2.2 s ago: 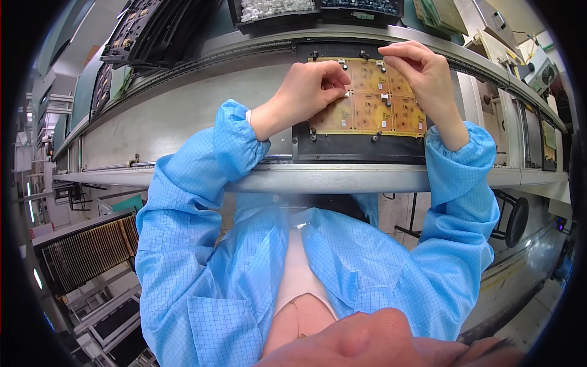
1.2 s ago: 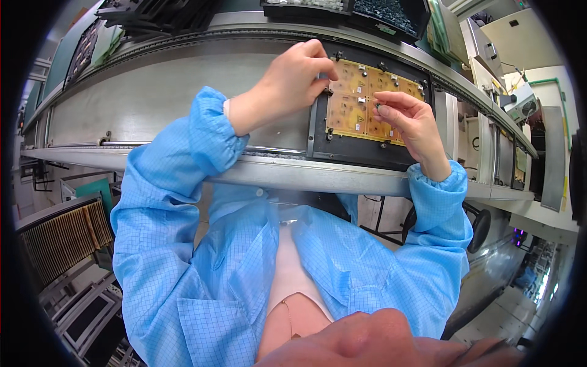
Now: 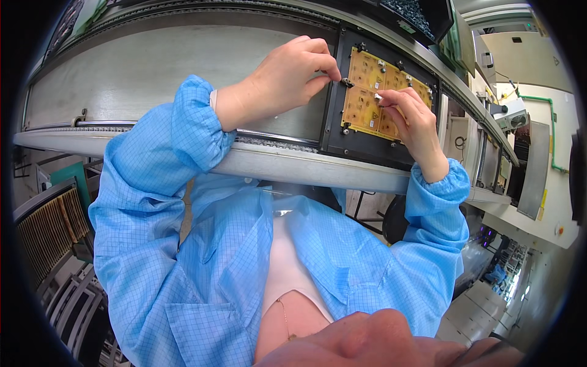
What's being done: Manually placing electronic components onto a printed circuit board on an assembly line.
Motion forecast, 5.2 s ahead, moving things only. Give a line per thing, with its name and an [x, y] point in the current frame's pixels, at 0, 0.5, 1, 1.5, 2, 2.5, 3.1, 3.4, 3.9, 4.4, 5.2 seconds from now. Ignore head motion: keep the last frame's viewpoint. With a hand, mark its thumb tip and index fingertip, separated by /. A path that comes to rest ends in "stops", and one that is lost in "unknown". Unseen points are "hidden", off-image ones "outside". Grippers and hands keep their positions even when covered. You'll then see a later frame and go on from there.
black carrier with yellow circuit board: [385, 101] [385, 101] [304, 108] [293, 98] stops
green cover plate: hidden hidden hidden [95, 15] hidden [297, 26] [293, 56] [269, 62] [275, 67] [281, 75] [285, 76]
small dark capacitor: [378, 102] [271, 90] [271, 90] [271, 90] [271, 90] [271, 90] hidden hidden hidden hidden hidden
left hand: [326, 80]/[330, 75] [312, 100]/[329, 102] [224, 109]/[230, 108] [116, 18]/[98, 31] unknown
right hand: [389, 108]/[383, 93] [414, 94]/[413, 80] [413, 85]/[410, 78] [406, 91]/[404, 85] [414, 77]/[413, 67] [448, 13]/outside [373, 59]/[395, 15] [392, 61]/[407, 37] [389, 69]/[397, 45] [382, 86]/[380, 67] [369, 111]/[372, 101]

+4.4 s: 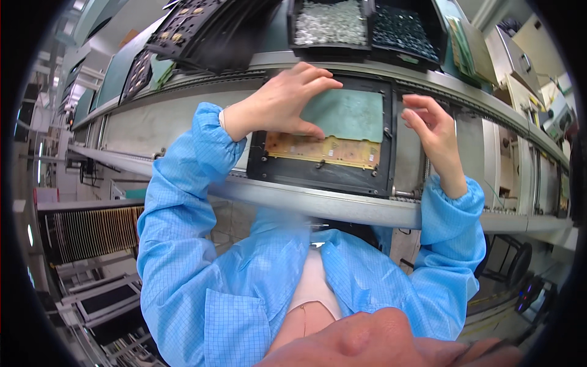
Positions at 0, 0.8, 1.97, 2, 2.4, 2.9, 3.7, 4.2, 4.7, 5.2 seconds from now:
black carrier with yellow circuit board: [325, 136] [325, 136] [325, 136] [325, 136] [339, 120] [357, 158] [478, 188] [487, 184] stops
green cover plate: [336, 114] [335, 115] [345, 114] [350, 113] [493, 165] stops
black carrier tray with tan pads: hidden hidden hidden hidden hidden [182, 29] [202, 26] [179, 167] [325, 156] [337, 142]
left hand: [317, 130]/[336, 84] [291, 127]/[313, 85] [304, 122]/[320, 81] [305, 121]/[322, 81] [282, 119]/[295, 80] [197, 148]/[192, 138] [196, 44]/[204, 57] [165, 197]/[173, 179] [262, 159]/[271, 158] [278, 146]/[284, 149]
right hand: [406, 115]/[405, 100] [402, 138]/[402, 129] [405, 136]/[407, 129] [407, 135]/[410, 129] [292, 165]/[292, 146] [296, 200]/[302, 187] [437, 200]/[445, 203] [371, 172]/[360, 165] [406, 135]/[392, 138] [405, 128]/[395, 130]

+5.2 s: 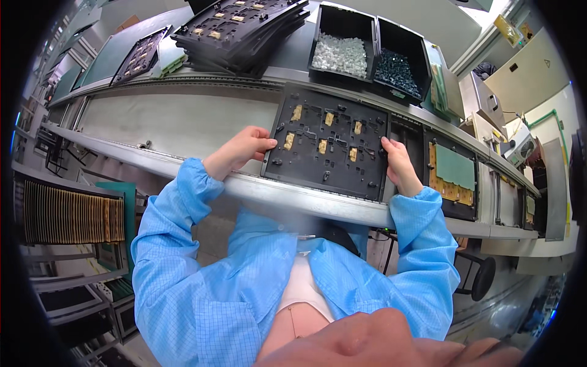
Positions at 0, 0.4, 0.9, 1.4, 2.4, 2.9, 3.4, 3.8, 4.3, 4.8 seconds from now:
black carrier tray with tan pads: [328, 140] [332, 136] [330, 138] [343, 154] [330, 142] [334, 140] [376, 141] stops
left hand: [275, 140]/[279, 144] [278, 134]/[283, 139] [279, 138]/[283, 142] [270, 131]/[277, 119] [279, 140]/[280, 130] [280, 140]/[282, 129] [88, 181]/[67, 182] [38, 221]/[32, 232] unknown
right hand: [382, 135]/[374, 137] [389, 131]/[381, 133] [386, 132]/[378, 135] [413, 156]/[419, 138] [385, 136]/[384, 133] [386, 134]/[381, 131] [464, 168]/[463, 159] [440, 145]/[438, 134] [280, 165]/[274, 147] [418, 149]/[405, 127]

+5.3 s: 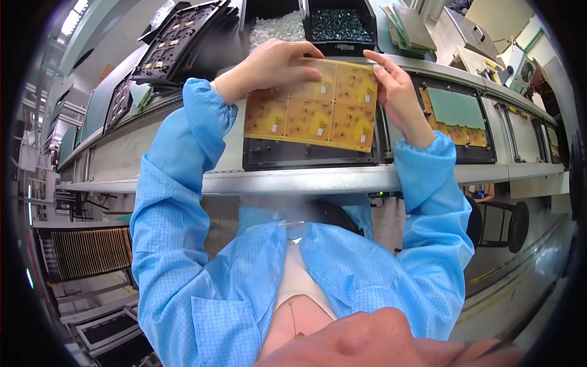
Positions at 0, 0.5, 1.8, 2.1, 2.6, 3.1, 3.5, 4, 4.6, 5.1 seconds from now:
left hand: [317, 80]/[319, 59] [309, 86]/[309, 70] [261, 153]/[263, 149] [262, 151]/[264, 145] [332, 170]/[316, 155] [343, 161]/[324, 154] [333, 140]/[315, 142] [273, 132]/[260, 122] [261, 86]/[263, 78] [266, 90]/[262, 88]
right hand: [374, 65]/[364, 53] [360, 81]/[356, 68] [391, 149]/[386, 146] [379, 143]/[378, 139] [373, 83]/[374, 76] [370, 82]/[379, 81] [362, 80]/[373, 80] [332, 81]/[337, 77] [338, 85]/[346, 83] [388, 91]/[391, 90]

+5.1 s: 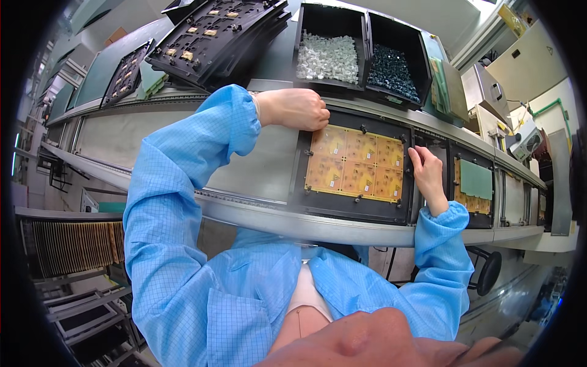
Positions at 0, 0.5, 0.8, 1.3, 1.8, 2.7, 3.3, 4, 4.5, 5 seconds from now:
small white connector: hidden hidden hidden hidden [363, 127] [368, 121] [385, 136] stops
small dark capacitor: hidden hidden hidden [386, 78] [393, 128] [395, 123] [394, 130] [385, 139] stops
left hand: [313, 121]/[309, 118] [335, 60]/[332, 60] [330, 64]/[328, 62] [354, 104]/[357, 103] [361, 123]/[365, 122] [367, 119]/[371, 115] [335, 66]/[330, 62] [352, 67]/[354, 63] [361, 81]/[360, 78] [357, 118]/[360, 115]
right hand: [412, 149]/[415, 147] [380, 145]/[386, 139] [399, 84]/[400, 83] [386, 79]/[388, 77] [392, 129]/[392, 126] [395, 124]/[395, 120] [397, 131]/[393, 128] [387, 141]/[387, 138] [386, 139]/[388, 137] [405, 89]/[408, 86]

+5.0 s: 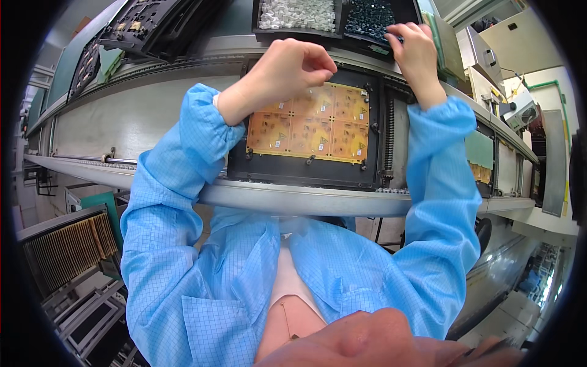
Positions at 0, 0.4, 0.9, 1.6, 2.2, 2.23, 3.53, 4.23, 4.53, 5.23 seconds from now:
small white connector: [331, 73] [376, 115] [366, 115] [368, 118] [372, 128] stops
small dark capacitor: hidden hidden [387, 70] [391, 90] [394, 108] [393, 110] [373, 128] [378, 132] [384, 130] [384, 130]
left hand: [327, 74]/[331, 70] [366, 113]/[368, 108] [359, 111]/[361, 111] [360, 115]/[362, 113] [319, 27]/[320, 23] [311, 21]/[312, 18] [319, 15]/[320, 11] [322, 54]/[330, 49] [324, 85]/[332, 82] [350, 79]/[355, 74]
right hand: [389, 35]/[392, 31] [399, 30]/[394, 29] [393, 70]/[390, 65] unknown

